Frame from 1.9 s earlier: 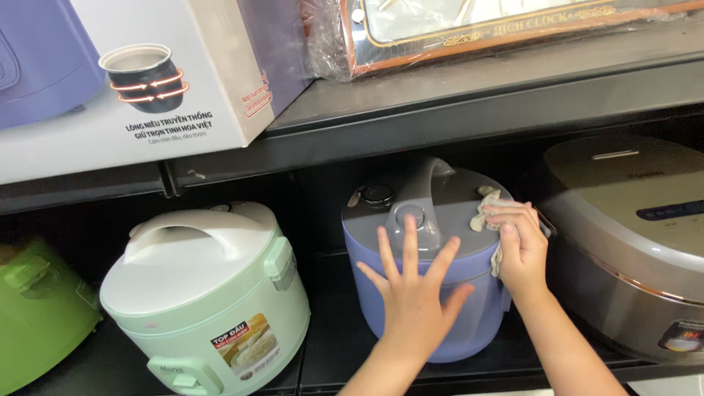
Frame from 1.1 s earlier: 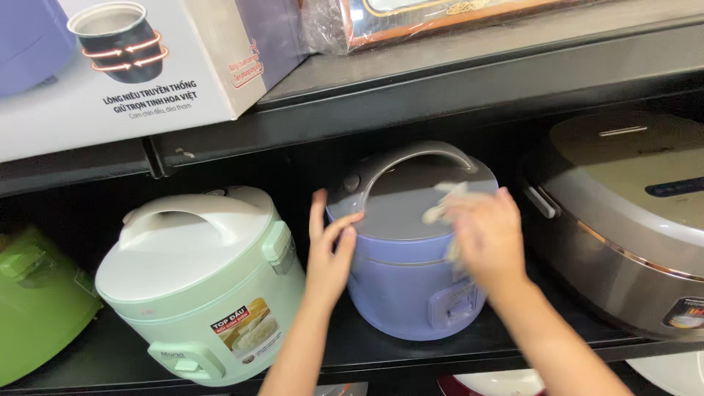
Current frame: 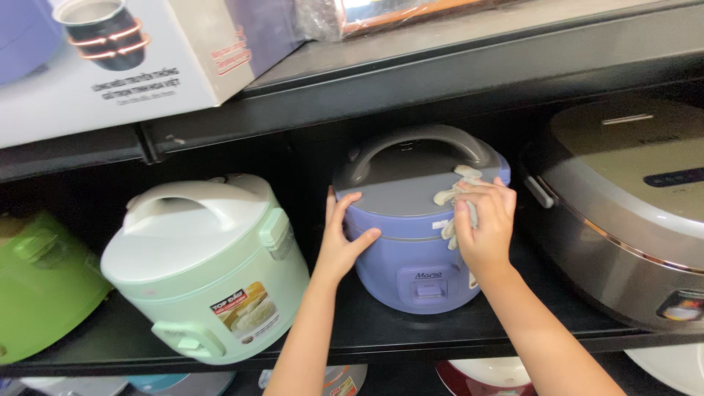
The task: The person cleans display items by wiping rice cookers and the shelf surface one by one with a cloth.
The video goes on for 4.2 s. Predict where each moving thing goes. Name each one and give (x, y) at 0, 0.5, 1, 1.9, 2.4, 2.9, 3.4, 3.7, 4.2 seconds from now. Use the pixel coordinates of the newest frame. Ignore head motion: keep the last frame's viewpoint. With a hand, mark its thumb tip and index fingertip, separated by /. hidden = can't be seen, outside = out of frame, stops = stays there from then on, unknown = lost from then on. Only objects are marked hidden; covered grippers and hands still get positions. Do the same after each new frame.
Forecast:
mint green rice cooker with white lid: (205, 268) (205, 268) (205, 268) (161, 274) (167, 267) (173, 264) (170, 264) (180, 265) (170, 265)
gray wiping cloth: (458, 202) (454, 204) (342, 251) (146, 245) (239, 259) (249, 268) (277, 303) (249, 302) (242, 254)
left hand: (378, 234)/(360, 194) (312, 273)/(304, 251) (142, 277)/(125, 253) (69, 285)/(99, 243) (124, 264)/(151, 244) (121, 261)/(152, 241) (127, 257)/(153, 240) (133, 260)/(159, 243) (125, 262)/(149, 245)
right hand: (458, 203)/(459, 201) (476, 198)/(465, 203) (374, 233)/(354, 222) (107, 279)/(105, 242) (222, 290)/(222, 261) (244, 284)/(240, 257) (285, 300)/(283, 288) (252, 298)/(267, 277) (233, 273)/(252, 241)

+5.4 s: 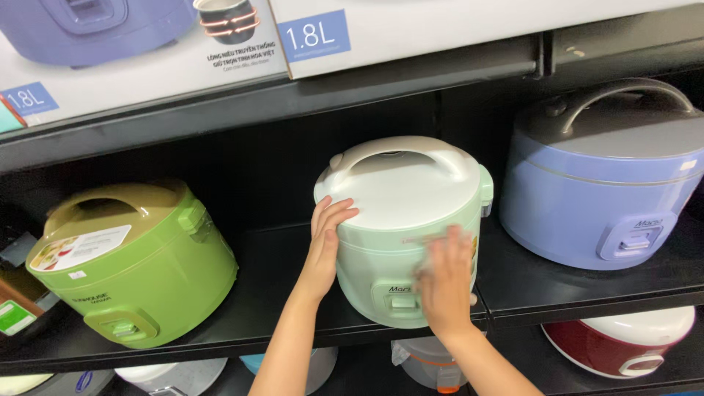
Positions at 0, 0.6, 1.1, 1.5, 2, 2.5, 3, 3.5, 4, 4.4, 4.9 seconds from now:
mint green rice cooker with white lid: (403, 231) (402, 228) (406, 230) (404, 227) (407, 231) (406, 230) (412, 231) (422, 232) (420, 227) (408, 227) (406, 227)
gray wiping cloth: (438, 251) (398, 287) (390, 303) (437, 284) (428, 309) (417, 231) (457, 229) (478, 261) (448, 227) (425, 282) (385, 314)
left hand: (330, 228)/(360, 213) (322, 235)/(357, 213) (330, 234)/(362, 214) (334, 234)/(362, 212) (345, 233)/(363, 214) (360, 231)/(361, 213) (383, 239)/(356, 200) (382, 236)/(352, 185) (382, 233)/(349, 187) (369, 238)/(355, 200) (336, 219)/(347, 194)
right hand: (427, 269)/(435, 238) (358, 287)/(342, 260) (381, 324)/(360, 302) (412, 299)/(400, 284) (405, 328)/(389, 308) (411, 255)/(402, 220) (430, 250)/(440, 218) (427, 279)/(432, 249) (395, 256)/(392, 227) (405, 297)/(382, 275) (387, 331)/(370, 309)

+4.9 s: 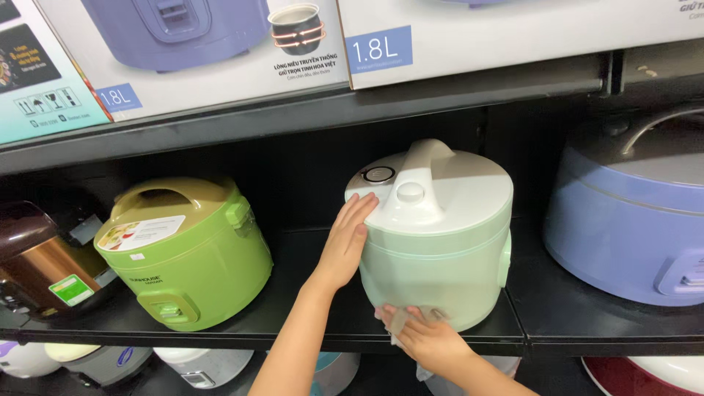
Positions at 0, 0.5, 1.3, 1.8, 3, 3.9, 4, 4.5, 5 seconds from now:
mint green rice cooker with white lid: (431, 236) (434, 237) (439, 231) (429, 233) (413, 239) (412, 228) (411, 229) (409, 227) (399, 231)
gray wiping cloth: (405, 321) (441, 275) (477, 296) (391, 282) (495, 232) (480, 230) (487, 223) (442, 275) (476, 209)
left hand: (364, 222)/(376, 200) (382, 230)/(373, 194) (372, 195)/(367, 169) (358, 200)/(368, 188) (397, 247)/(400, 218) (378, 252)/(353, 199) (392, 254)/(362, 206) (348, 203)/(339, 179) (402, 252)/(370, 213)
right hand: (406, 339)/(390, 315) (404, 288)/(395, 264) (432, 313)/(430, 286) (395, 300)/(371, 274) (471, 234)/(489, 201) (433, 241)/(455, 206) (455, 227)/(474, 193) (402, 289)/(394, 264) (480, 205)/(465, 199)

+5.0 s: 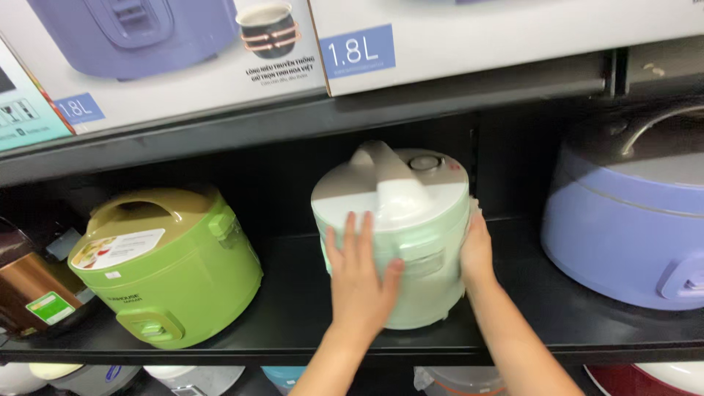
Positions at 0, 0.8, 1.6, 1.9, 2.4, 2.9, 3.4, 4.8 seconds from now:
mint green rice cooker with white lid: (394, 235) (410, 245) (409, 242) (408, 239) (416, 234) (412, 231) stops
lime green rice cooker with olive lid: (167, 266) (167, 266) (167, 266) (167, 266) (167, 266) (167, 266) (167, 266) (190, 262)
gray wiping cloth: (473, 213) (492, 281) (489, 279) (484, 272) (481, 270) (487, 283) (434, 337) (229, 222)
left hand: (397, 261)/(364, 220) (342, 274)/(341, 260) (398, 319)/(341, 276) (403, 318)/(347, 276) (403, 312)/(349, 269) (398, 308)/(344, 269) (375, 333)/(381, 319) (154, 302)/(145, 279)
right hand: (477, 209)/(461, 202) (477, 282)/(488, 260) (477, 270)/(482, 252) (482, 267)/(477, 255) (483, 276)/(484, 265) (509, 284)/(493, 279) (465, 320)/(440, 306) (230, 234)/(237, 213)

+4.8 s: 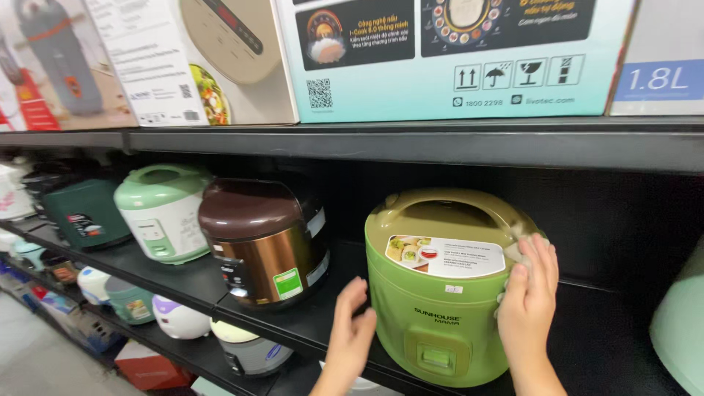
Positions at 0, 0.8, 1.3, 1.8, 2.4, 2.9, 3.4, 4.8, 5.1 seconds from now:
lime green rice cooker with olive lid: (449, 286) (395, 263) (392, 272) (387, 269) (395, 270) (404, 272) (409, 272) (402, 271) (391, 273)
gray wiping cloth: (519, 251) (370, 227) (477, 298) (406, 261) (476, 322) (365, 291) (391, 365) (416, 347) (399, 279)
left hand: (371, 316)/(360, 286) (323, 255)/(345, 224) (361, 259)/(375, 242) (346, 252)/(371, 240) (340, 250)/(368, 237) (322, 253)/(367, 232) (326, 250)/(368, 238) (341, 248)/(370, 235) (339, 254)/(371, 243)
right hand: (528, 268)/(527, 241) (352, 248)/(361, 225) (467, 296)/(497, 274) (396, 277)/(400, 246) (468, 320)/(486, 304) (362, 324)/(363, 295) (405, 392)/(394, 375) (410, 359)/(401, 335) (389, 290)/(379, 264)

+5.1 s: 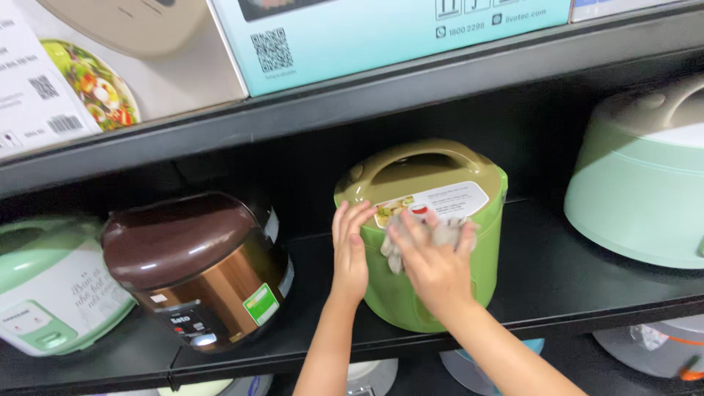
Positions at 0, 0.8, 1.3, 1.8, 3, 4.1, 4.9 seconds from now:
gray wiping cloth: (420, 238) (438, 233) (486, 212) (422, 306) (467, 227) (429, 303) (393, 302)
left hand: (353, 234)/(374, 210) (345, 180)/(353, 165) (361, 230)/(360, 196) (388, 259)/(393, 225) (336, 201)/(339, 182) (381, 252)/(370, 218) (346, 216)/(345, 189)
right hand: (409, 254)/(394, 230) (388, 262)/(383, 237) (454, 236)/(457, 204) (416, 321)/(397, 293) (435, 244)/(455, 209) (421, 324)/(402, 303) (381, 321)/(370, 297)

